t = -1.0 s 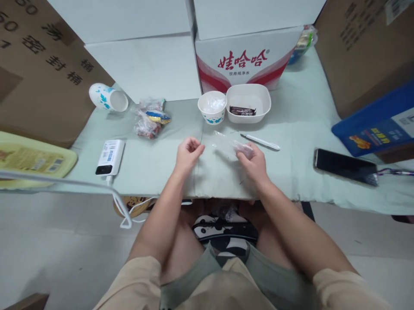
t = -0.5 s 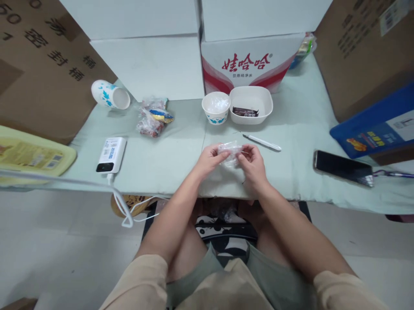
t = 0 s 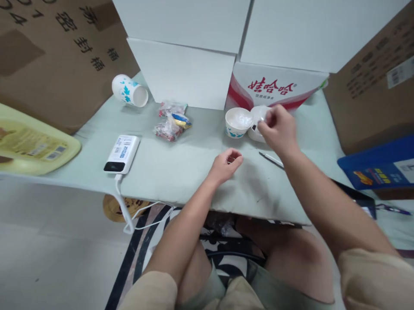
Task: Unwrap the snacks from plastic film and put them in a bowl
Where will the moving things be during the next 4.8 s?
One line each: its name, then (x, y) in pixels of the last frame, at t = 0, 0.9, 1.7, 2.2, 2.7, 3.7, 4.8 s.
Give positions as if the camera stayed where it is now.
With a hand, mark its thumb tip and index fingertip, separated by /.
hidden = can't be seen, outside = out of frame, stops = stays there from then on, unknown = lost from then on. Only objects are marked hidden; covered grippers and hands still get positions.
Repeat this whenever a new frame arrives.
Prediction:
folded clear plastic film: (261, 121) (238, 121) hidden hidden hidden hidden hidden
blue and yellow snack packets: (180, 121) (180, 121) (180, 121) (204, 113) (236, 155) (236, 157) (242, 167)
clear plastic film sheet: (179, 119) (179, 119) (179, 119) (201, 115) (239, 154) (240, 157) (244, 166)
white utility knife: (272, 160) (272, 160) (272, 160) (272, 160) (272, 160) (253, 165) (279, 168)
left hand: (242, 158)/(240, 159) (241, 160)/(239, 165) (239, 166)/(235, 171) (232, 159)/(227, 167) (250, 160)/(240, 148) (244, 165)/(233, 141) (245, 169)/(243, 164)
right hand: (255, 126)/(260, 126) (235, 115)/(230, 113) (196, 126)/(191, 113) (208, 122)/(204, 110) (249, 171)/(249, 156) (262, 170)/(253, 167) (252, 176)/(249, 168)

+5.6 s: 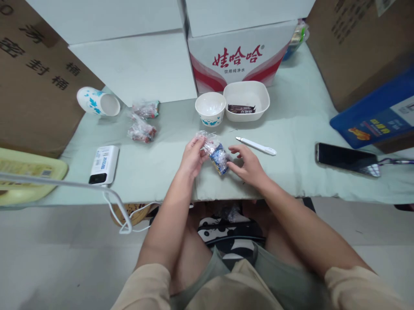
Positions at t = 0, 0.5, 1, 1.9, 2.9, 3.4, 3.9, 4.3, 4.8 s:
blue and yellow snack packets: (219, 159) (220, 160) (220, 158) (217, 155) (228, 155) (233, 157) (252, 133) (263, 94) (260, 103)
clear plastic film sheet: (212, 150) (210, 147) (213, 151) (215, 148) (215, 161) (187, 147) stops
left hand: (207, 135)/(207, 139) (196, 131)/(198, 133) (212, 147)/(202, 157) (212, 154)/(212, 157) (207, 155)/(204, 152) (166, 140)/(169, 138) (161, 141)/(157, 142) (166, 138)/(162, 138) (167, 141)/(163, 139)
right hand: (228, 162)/(224, 154) (234, 175)/(230, 182) (233, 165)/(228, 157) (219, 166)/(220, 157) (222, 157)/(228, 142) (238, 156)/(223, 153) (245, 133)/(249, 127) (253, 98)/(260, 95) (254, 89)/(261, 87)

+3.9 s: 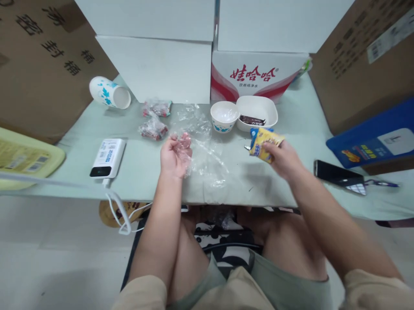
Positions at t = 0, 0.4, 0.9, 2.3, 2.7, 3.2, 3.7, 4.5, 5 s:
blue and yellow snack packets: (264, 144) (274, 110) (269, 117) stops
clear plastic film sheet: (201, 151) (203, 149) (203, 152) (224, 157) (220, 158) (221, 166) (234, 165) (238, 157) (231, 155)
left hand: (180, 140)/(176, 141) (184, 138)/(181, 138) (185, 141)/(182, 138) (191, 130)/(191, 141) (185, 130)/(185, 141) (186, 128)/(185, 140) (202, 151)/(196, 157) (216, 143)/(204, 130) (210, 142)/(197, 132)
right hand: (260, 143)/(262, 138) (265, 112)/(272, 111) (267, 105)/(274, 104) (252, 161)/(258, 146) (250, 168)/(258, 145) (258, 164)/(265, 141) (270, 162)/(273, 150) (271, 160)/(279, 146) (262, 170)/(268, 144)

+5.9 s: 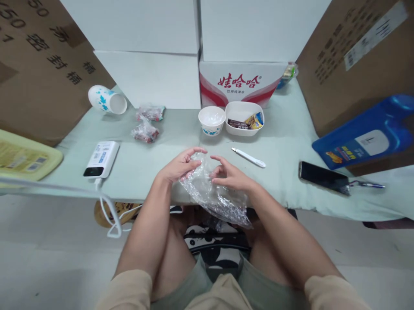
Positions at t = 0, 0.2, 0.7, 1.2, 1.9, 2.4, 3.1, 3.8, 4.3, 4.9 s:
clear plastic film sheet: (213, 189) (216, 187) (217, 168) (218, 165) (220, 169) (221, 174) (223, 164) (223, 165) (229, 151) (229, 153)
left hand: (205, 162)/(206, 153) (200, 156)/(198, 147) (213, 156)/(196, 140) (212, 158)/(197, 137) (217, 163)/(211, 143) (215, 166)/(210, 167) (218, 160)/(214, 153) (211, 163)/(211, 161) (201, 150)/(196, 150) (226, 149)/(221, 148)
right hand: (211, 183)/(208, 158) (216, 178)/(213, 171) (228, 156)/(233, 154) (231, 154)/(237, 146) (230, 165)/(235, 145) (229, 167)/(229, 168) (229, 163)/(230, 162) (235, 158)/(234, 156) (236, 158)/(239, 156) (234, 156)/(236, 151)

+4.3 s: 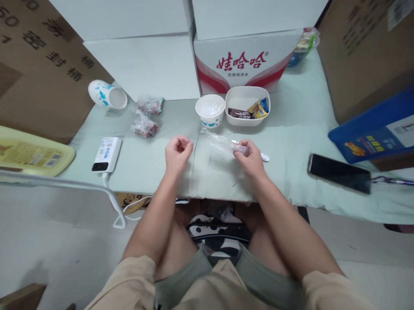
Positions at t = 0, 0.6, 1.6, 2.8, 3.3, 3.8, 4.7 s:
clear plastic film sheet: (226, 145) (226, 147) (211, 112) hidden hidden hidden hidden
white utility knife: (259, 154) (259, 154) (259, 154) (259, 154) (259, 154) (259, 154) (238, 145)
red-brown snack packets: (144, 128) (144, 128) (144, 128) hidden (192, 142) (219, 155) (204, 146)
clear plastic film sheet: (143, 125) (143, 125) (143, 125) hidden (191, 139) (220, 154) (206, 144)
left hand: (196, 144)/(191, 145) (222, 142)/(218, 141) (213, 122)/(217, 121) unknown
right hand: (234, 152)/(237, 149) (231, 150)/(234, 144) (228, 147)/(226, 149) (216, 155)/(216, 156) (215, 156)/(219, 146) (224, 155)/(231, 148) (242, 154)/(238, 159)

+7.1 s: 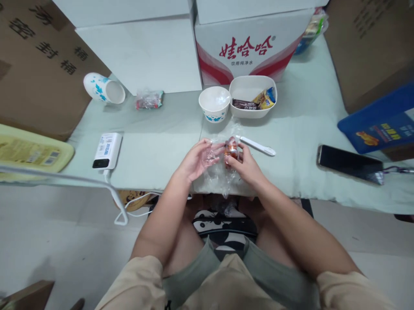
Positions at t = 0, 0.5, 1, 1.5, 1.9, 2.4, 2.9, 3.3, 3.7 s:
red-brown snack packets: (233, 153) (244, 144) (229, 155) (254, 79) (256, 85) (252, 85) (250, 84) (250, 84) (238, 81)
clear plastic film sheet: (219, 165) (200, 148) (170, 139) (171, 128) (169, 123) (168, 123) (164, 120) (165, 122) (169, 119)
left hand: (213, 144)/(209, 147) (167, 131)/(176, 123) (139, 127)/(139, 128) (154, 121)/(156, 120) (154, 120)/(160, 115) (154, 120)/(156, 121) (152, 121)/(154, 119) (152, 121)/(154, 120) (141, 119)/(157, 121)
right hand: (224, 156)/(231, 143) (249, 145)/(238, 140) (234, 146)/(230, 142) (252, 80)/(252, 69) (256, 84)/(255, 78) (256, 93)/(250, 73) (254, 88)/(254, 79) (256, 85)/(256, 78) (237, 97)/(239, 89)

